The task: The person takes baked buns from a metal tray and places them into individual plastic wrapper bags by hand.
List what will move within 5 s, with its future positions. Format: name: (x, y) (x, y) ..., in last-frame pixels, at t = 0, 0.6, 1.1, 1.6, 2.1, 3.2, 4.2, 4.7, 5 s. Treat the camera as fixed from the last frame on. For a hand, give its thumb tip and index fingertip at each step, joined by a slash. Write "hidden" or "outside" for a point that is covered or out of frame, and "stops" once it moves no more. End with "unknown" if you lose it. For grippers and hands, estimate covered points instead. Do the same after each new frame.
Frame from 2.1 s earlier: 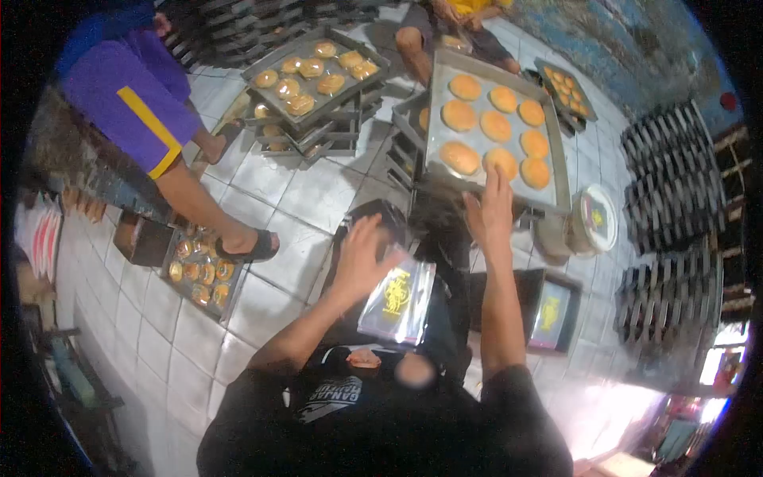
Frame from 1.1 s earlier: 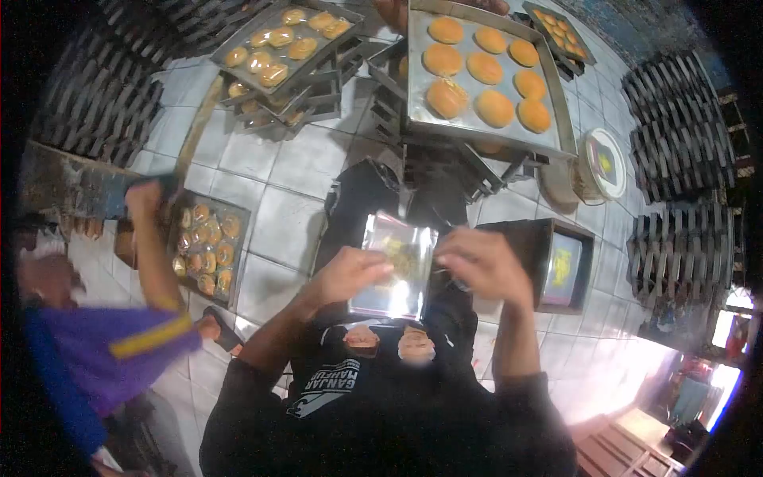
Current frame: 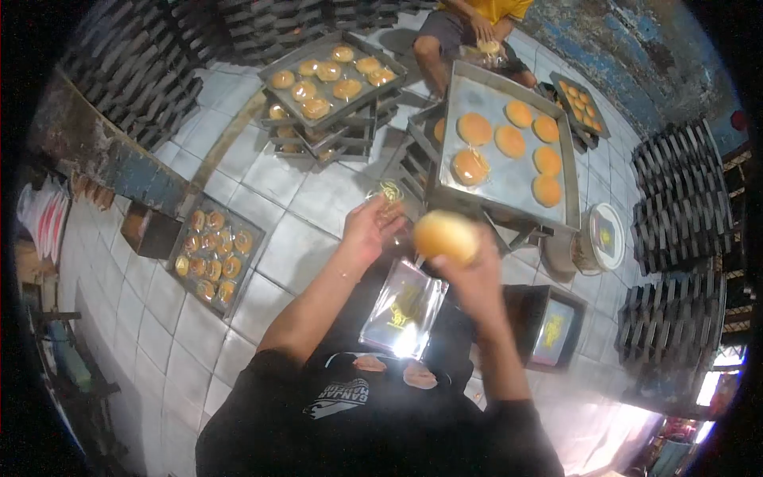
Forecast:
round golden bun: (446, 238) (393, 224) (385, 211) (380, 213) (394, 253) (451, 216) (511, 183) stops
round golden bun: (546, 191) (546, 191) (546, 191) (546, 191) (546, 191) (546, 191) (546, 191) (546, 187) (570, 188)
clear plastic bag with yellow logo: (386, 198) (391, 213) (386, 212) (381, 217) (394, 251) (450, 216) (511, 183) stops
clear plastic bag with yellow logo: hidden hidden hidden hidden hidden (405, 309) (398, 225) stops
left hand: (379, 194)/(386, 195) (383, 231)/(400, 223) (361, 203)/(396, 201) (348, 201)/(383, 197) (367, 223)/(392, 224) (394, 217)/(403, 214) (388, 247)/(396, 243) (389, 243)/(396, 249) (377, 231)/(386, 233)
right hand: (438, 257)/(454, 228) (394, 264)/(395, 235) (394, 269)/(390, 255) (373, 282)/(382, 276) (405, 275)/(410, 256) (471, 244)/(463, 240) (538, 216)/(537, 212) (539, 186)/(550, 187) (558, 190)/(571, 180)

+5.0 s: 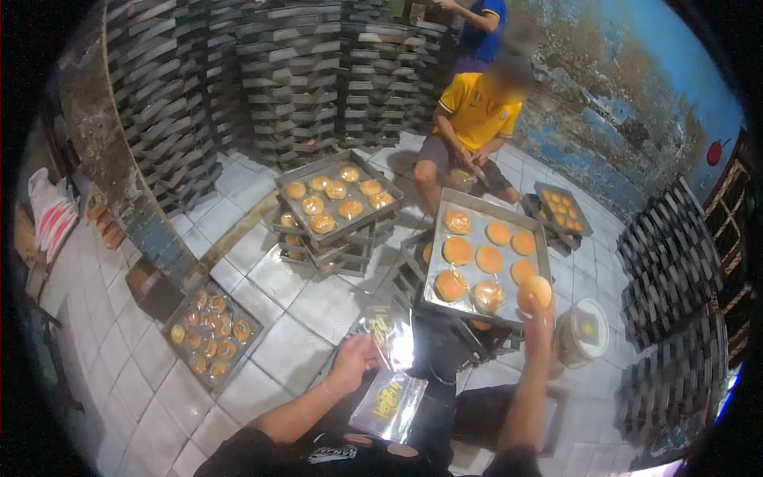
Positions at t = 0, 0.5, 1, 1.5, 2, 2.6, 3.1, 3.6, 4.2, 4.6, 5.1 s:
round golden bun: (534, 293) (435, 346) (386, 341) (383, 319) (358, 310) (356, 317) (382, 352) (373, 360) (378, 370) (378, 363) (384, 368)
clear plastic bag with yellow logo: (384, 334) (382, 308) (385, 325) (386, 318) (360, 315) (358, 322) (384, 348) (376, 355) (382, 365) stops
left hand: (368, 336)/(376, 338) (374, 300)/(381, 302) (377, 318)/(392, 323) (371, 317)/(387, 310) (337, 297)/(360, 294) (338, 311)/(362, 309) (375, 322)/(384, 324) (368, 315)/(375, 326) (389, 326)/(392, 340) (372, 318)/(379, 331) (362, 319)/(372, 331)
right hand: (524, 296)/(537, 286) (433, 355)/(443, 334) (390, 361)/(393, 338) (387, 345)/(386, 322) (370, 438)/(369, 432) (393, 376)/(400, 365) (405, 338)/(407, 331) (444, 323)/(440, 330) (391, 365)/(385, 348) (463, 369)/(466, 364) (397, 350)/(401, 350)

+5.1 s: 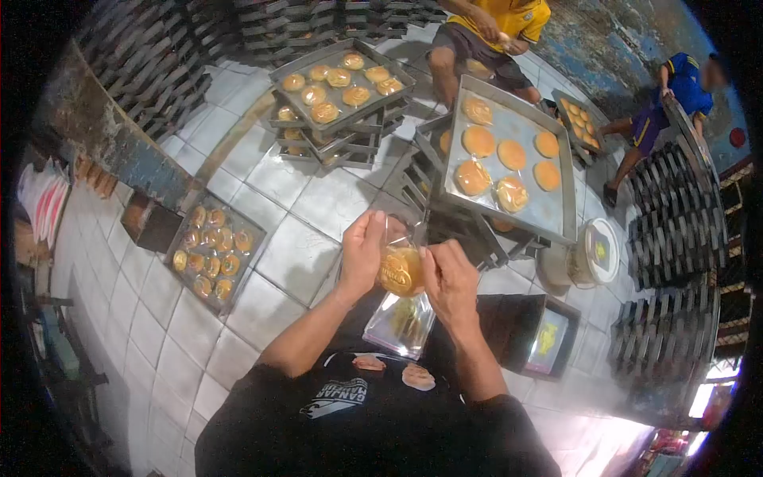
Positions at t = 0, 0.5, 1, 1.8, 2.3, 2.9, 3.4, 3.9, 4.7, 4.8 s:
round golden bun: (402, 271) (404, 232) (465, 234) (553, 209) stops
round golden bun: (478, 141) (478, 141) (478, 141) (478, 141) (475, 140) (408, 249) (410, 287) (419, 234) (396, 211) (388, 206)
clear plastic bag with yellow logo: (402, 262) (404, 232) (465, 234) (553, 209) stops
clear plastic bag with yellow logo: hidden (406, 312) (406, 312) (408, 251) (391, 230) (378, 202) (364, 187) (402, 201) (398, 212) (389, 206)
left hand: (379, 212)/(391, 227) (367, 213)/(372, 219) (415, 237)/(416, 222) (397, 254)/(398, 263) (381, 229)/(389, 237) (371, 193)/(376, 195) (360, 179)/(363, 181) (405, 205)/(421, 209) (405, 215)/(395, 195) (382, 203)/(393, 196)
right hand: (423, 251)/(427, 251) (442, 228)/(444, 246) (479, 255)/(500, 231) (509, 216)/(520, 207) (473, 126)/(486, 128) (411, 268)/(420, 243) (413, 304)/(413, 277) (427, 253)/(426, 238) (406, 241)/(400, 210) (402, 243)/(394, 217)

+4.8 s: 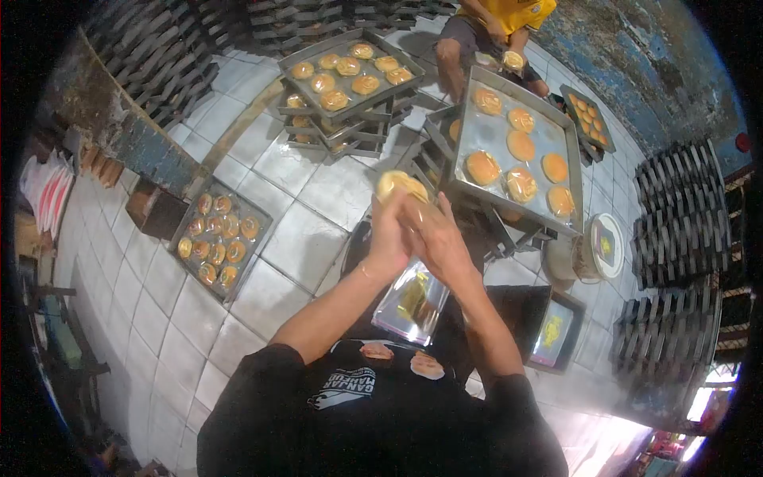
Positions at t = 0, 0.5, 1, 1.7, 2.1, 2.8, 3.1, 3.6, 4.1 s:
round golden bun: (399, 190) (376, 199) (409, 244) (454, 201) (485, 132) stops
clear plastic bag with yellow logo: (401, 191) (378, 204) (410, 238) (452, 204) (485, 132) stops
clear plastic bag with yellow logo: hidden hidden hidden (413, 292) (412, 298) (415, 288) (408, 282) (383, 190) (399, 203)
left hand: (394, 186)/(405, 180) (340, 184)/(374, 180) (397, 202)/(404, 208) (403, 201)/(409, 201) (409, 276)/(406, 272) (406, 283)/(413, 263) (394, 296)/(412, 288) (378, 198)/(385, 209) (395, 216)/(402, 219)
right hand: (414, 226)/(407, 199) (398, 284)/(400, 275) (432, 219)/(435, 225) (471, 227)/(468, 221) (448, 267)/(456, 241) (454, 291)/(457, 283) (444, 294)/(451, 272) (513, 234)/(513, 235) (529, 136)/(536, 139)

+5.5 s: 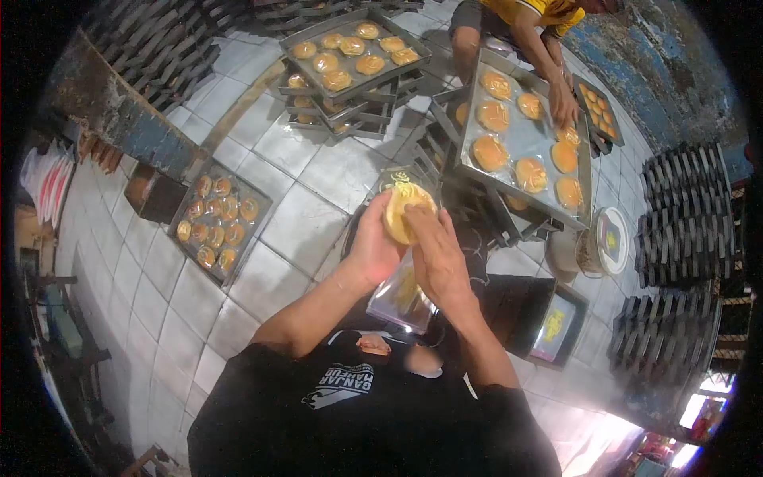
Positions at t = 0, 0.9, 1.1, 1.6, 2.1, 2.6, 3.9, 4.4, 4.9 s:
round golden bun: (409, 212) (406, 201) (412, 193) (407, 181) (393, 184) (402, 194) (383, 194) (414, 220) (419, 206)
clear plastic bag with yellow logo: (405, 193) (403, 191) (410, 190) (405, 183) (392, 187) (400, 197) (383, 196) (413, 218) (418, 205)
left hand: (387, 192)/(417, 191) (373, 172)/(404, 166) (390, 176)/(416, 175) (370, 160)/(413, 163) (357, 167)/(395, 166) (369, 171)/(407, 176) (349, 175)/(386, 174) (403, 199)/(411, 194) (393, 169)/(410, 181)
right hand: (416, 243)/(412, 215) (422, 228)/(437, 191) (429, 214)/(435, 178) (397, 321)/(406, 315) (388, 310)/(403, 307) (392, 245)/(403, 237) (418, 247)/(428, 229) (442, 204)/(444, 204) (457, 190)/(457, 199)

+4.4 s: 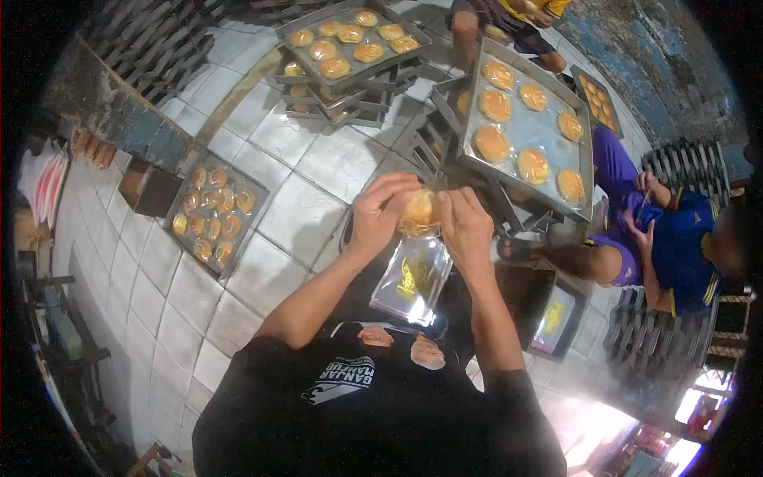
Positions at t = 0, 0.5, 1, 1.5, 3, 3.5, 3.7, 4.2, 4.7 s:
round golden bun: hidden hidden hidden hidden (528, 187) (512, 178) (521, 180) (468, 223) (424, 186)
clear plastic bag with yellow logo: hidden hidden hidden (413, 274) (429, 278) (413, 194) (416, 185) (435, 179) (421, 179)
left hand: (407, 191)/(415, 185) (397, 160)/(414, 172) (391, 146)/(408, 156) (373, 196)/(377, 209) (414, 285)/(421, 276) (403, 207)/(408, 212) (401, 192)/(408, 196) (435, 177)/(452, 186) (403, 193)/(417, 181)
right hand: (447, 196)/(449, 196) (463, 182)/(463, 191) (473, 169)/(467, 180) (448, 215)/(438, 232) (470, 284)/(473, 269) (513, 173)/(527, 173) (520, 184)/(529, 180) (464, 244)/(474, 228) (425, 230)/(426, 199)

